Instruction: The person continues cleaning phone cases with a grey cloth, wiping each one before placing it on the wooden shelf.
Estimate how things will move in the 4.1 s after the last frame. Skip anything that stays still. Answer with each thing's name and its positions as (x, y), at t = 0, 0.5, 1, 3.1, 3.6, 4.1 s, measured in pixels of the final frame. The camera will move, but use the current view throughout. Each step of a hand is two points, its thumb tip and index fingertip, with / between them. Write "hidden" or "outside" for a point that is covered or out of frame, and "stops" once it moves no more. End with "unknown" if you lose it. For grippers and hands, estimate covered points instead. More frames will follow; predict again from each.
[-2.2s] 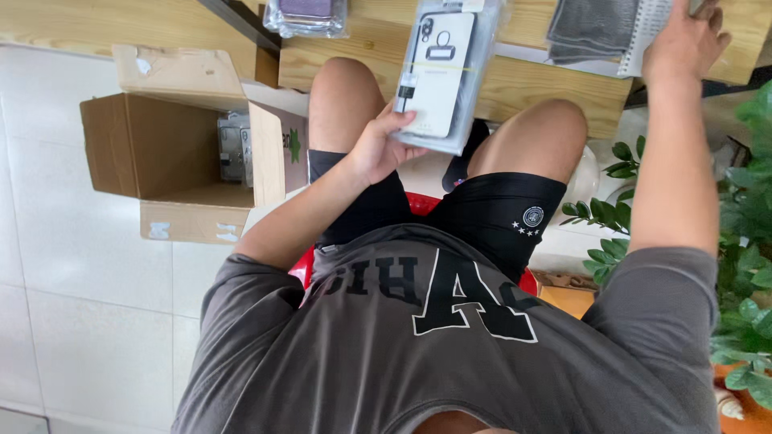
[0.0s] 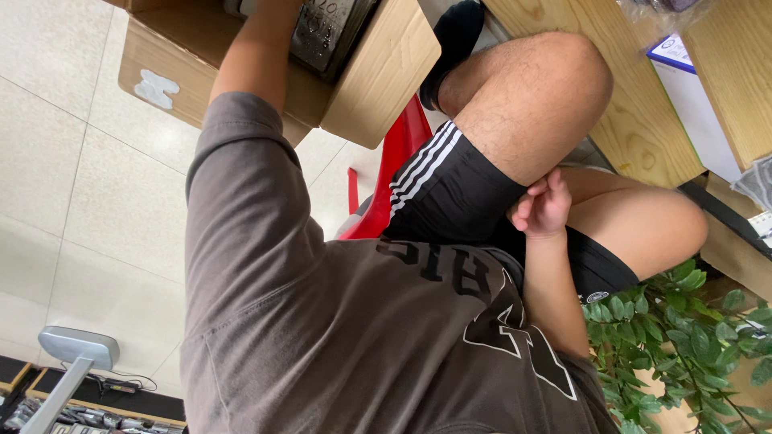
white phone case in clear packaging: hidden hidden outside (289, 32) stops
right hand: (563, 179)/(534, 195) (557, 179)/(529, 195) (542, 176)/(518, 195) (514, 179)/(505, 190) stops

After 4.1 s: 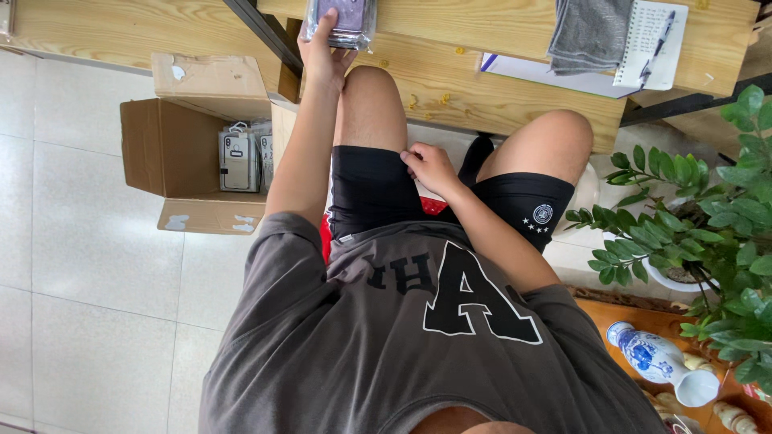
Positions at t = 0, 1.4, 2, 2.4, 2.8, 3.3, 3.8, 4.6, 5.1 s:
purple glitter phone case in zip bag: (343, 16) (333, 19) (468, 145) (453, 176) (449, 188) (443, 216) (441, 209) (465, 222) (489, 85)
left hand: (332, 13)/(317, 20) (350, 58)/(306, 15) (450, 184)/(425, 129) (452, 146)/(450, 145) (448, 164)/(441, 164) (445, 189)/(438, 192) (440, 187)/(432, 190) (462, 207)/(456, 193) (481, 88)/(463, 82)
right hand: (401, 158)/(406, 170) (400, 157)/(404, 168) (517, 108)/(504, 109) (461, 140)/(460, 138) (441, 159)/(445, 160) (447, 188)/(446, 193) (449, 190)/(446, 191) (471, 187)/(469, 186) (595, 61)/(597, 46)

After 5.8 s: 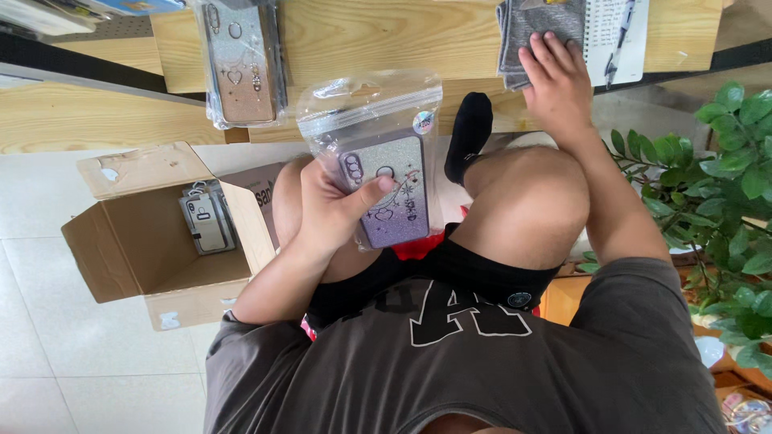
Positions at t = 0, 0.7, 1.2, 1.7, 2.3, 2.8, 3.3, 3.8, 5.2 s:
purple glitter phone case in zip bag: (385, 186) (379, 175) (375, 162) (380, 166) (383, 164) (392, 160) (401, 191) (369, 162) (391, 184)
grey cloth: (540, 34) (537, 77) (485, 73) (489, 64) (478, 74) (484, 74) (404, 90) (464, 71) (473, 116)
left hand: (391, 185)/(384, 160) (384, 163)/(364, 166) (381, 152)/(365, 145) (385, 154)/(370, 143) (379, 142)/(371, 147) (393, 138)/(389, 125) (368, 143)/(391, 131) (351, 133)/(357, 89) (382, 186)/(399, 123)
right hand: (533, 81)/(520, 55) (606, 78)/(604, 61) (528, 82)/(528, 63) (525, 72)/(527, 80) (509, 88)/(504, 86) (492, 137)/(484, 127) (412, 166)/(406, 153) (476, 67)/(496, 73) (438, 132)/(435, 86)

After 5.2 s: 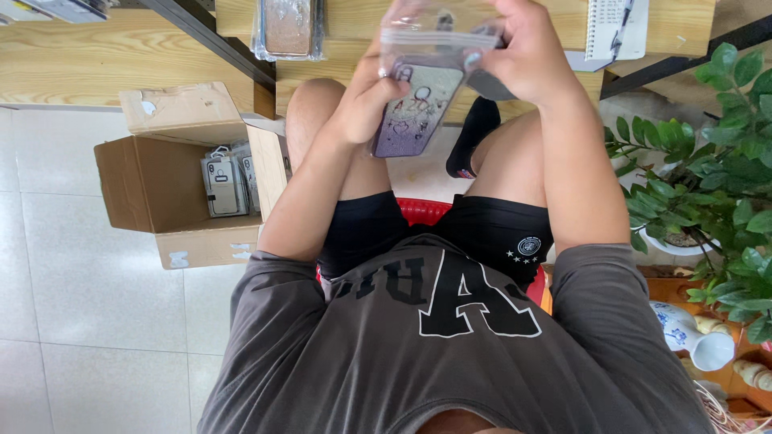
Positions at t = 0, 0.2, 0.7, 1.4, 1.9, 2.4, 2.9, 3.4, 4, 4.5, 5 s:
purple glitter phone case in zip bag: (416, 102) (432, 99) (404, 67) (422, 103) (430, 98) (406, 74) (412, 118) (404, 66) (454, 100) (425, 52) (410, 83)
grey cloth: (492, 75) (490, 96) (487, 26) (433, 41) (472, 43) (424, 123) (439, 54) (421, 136) (504, 67) (429, 88) (429, 141)
left hand: (410, 91)/(431, 28) (416, 89)/(403, 94) (371, 46)/(378, 44) (368, 40)/(436, 30) (423, 61)/(469, 34) (369, 59)/(400, 23) (402, 74)/(441, 46) (361, 47)/(395, 12) (423, 86)/(455, 39) (373, 62)/(451, 63) (376, 47)/(392, 28)
right hand: (463, 62)/(464, 11) (456, 58)/(471, 25) (524, 11)/outside (440, 106)/(411, 48) (432, 112)/(438, 44) (392, 179)/(397, 137) (411, 104)/(408, 47) (407, 179)/(401, 152) (502, 103)/(510, 42) (396, 140)/(389, 102) (418, 181)/(403, 162)

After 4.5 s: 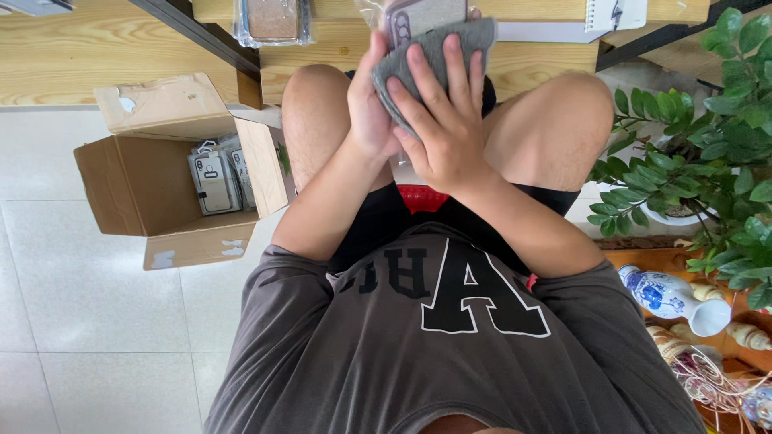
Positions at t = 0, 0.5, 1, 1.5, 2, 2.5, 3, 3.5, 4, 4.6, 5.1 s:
purple glitter phone case in zip bag: (426, 30) (416, 66) (447, 71) (442, 103) (445, 87) (445, 94) (426, 86) (401, 66) (452, 94) (412, 73) (406, 58)
grey cloth: (432, 70) (432, 126) (519, 59) (475, 30) (521, 42) (494, 44) (453, 43) (449, 121) (509, 43) (438, 70) (428, 118)
left hand: (371, 43)/(453, 41) (378, 28)/(394, 5) (447, 71)/(454, 11) (452, 100)/(463, 45) (447, 77)/(446, 2) (457, 99)/(459, 23) (415, 41)/outside (353, 16)/outside (437, 42)/outside (402, 32)/(419, 19) (356, 7)/(347, 8)
right hand: (400, 127)/(390, 86) (422, 168)/(406, 149) (516, 102)/(526, 53) (478, 39)/outside (525, 63)/(534, 1) (513, 33)/(488, 14) (461, 59)/(459, 10) (451, 138)/(451, 105) (519, 55)/(517, 11) (402, 122)/(391, 96) (423, 158)/(403, 150)

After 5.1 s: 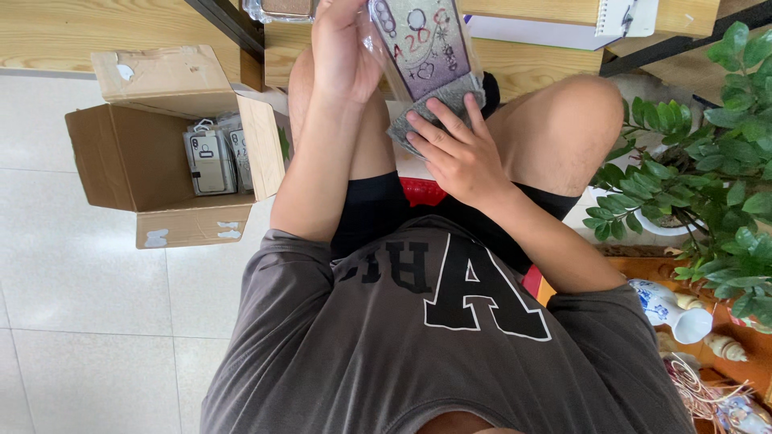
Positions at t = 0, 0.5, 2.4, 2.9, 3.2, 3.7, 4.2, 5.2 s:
purple glitter phone case in zip bag: (422, 46) (432, 43) (446, 67) (451, 81) (463, 98) (459, 94) (464, 93) (460, 105)
grey cloth: (437, 111) (488, 112) (575, 67) (468, 74) (494, 57) (499, 74) (501, 69) (494, 60)
left hand: outside outside (390, 30)/(442, 15) (403, 49)/(465, 30) (459, 95)/(474, 26) (461, 108)/(482, 61) (456, 127)/(478, 36) (451, 123)/(488, 39)
right hand: (429, 151)/(409, 142) (531, 93)/(513, 78) (616, 76)/(639, 14) (433, 116)/(425, 59) (505, 30)/(498, 17) (514, 99)/(525, 31) (533, 38)/(514, 22) (525, 40)/(511, 24)

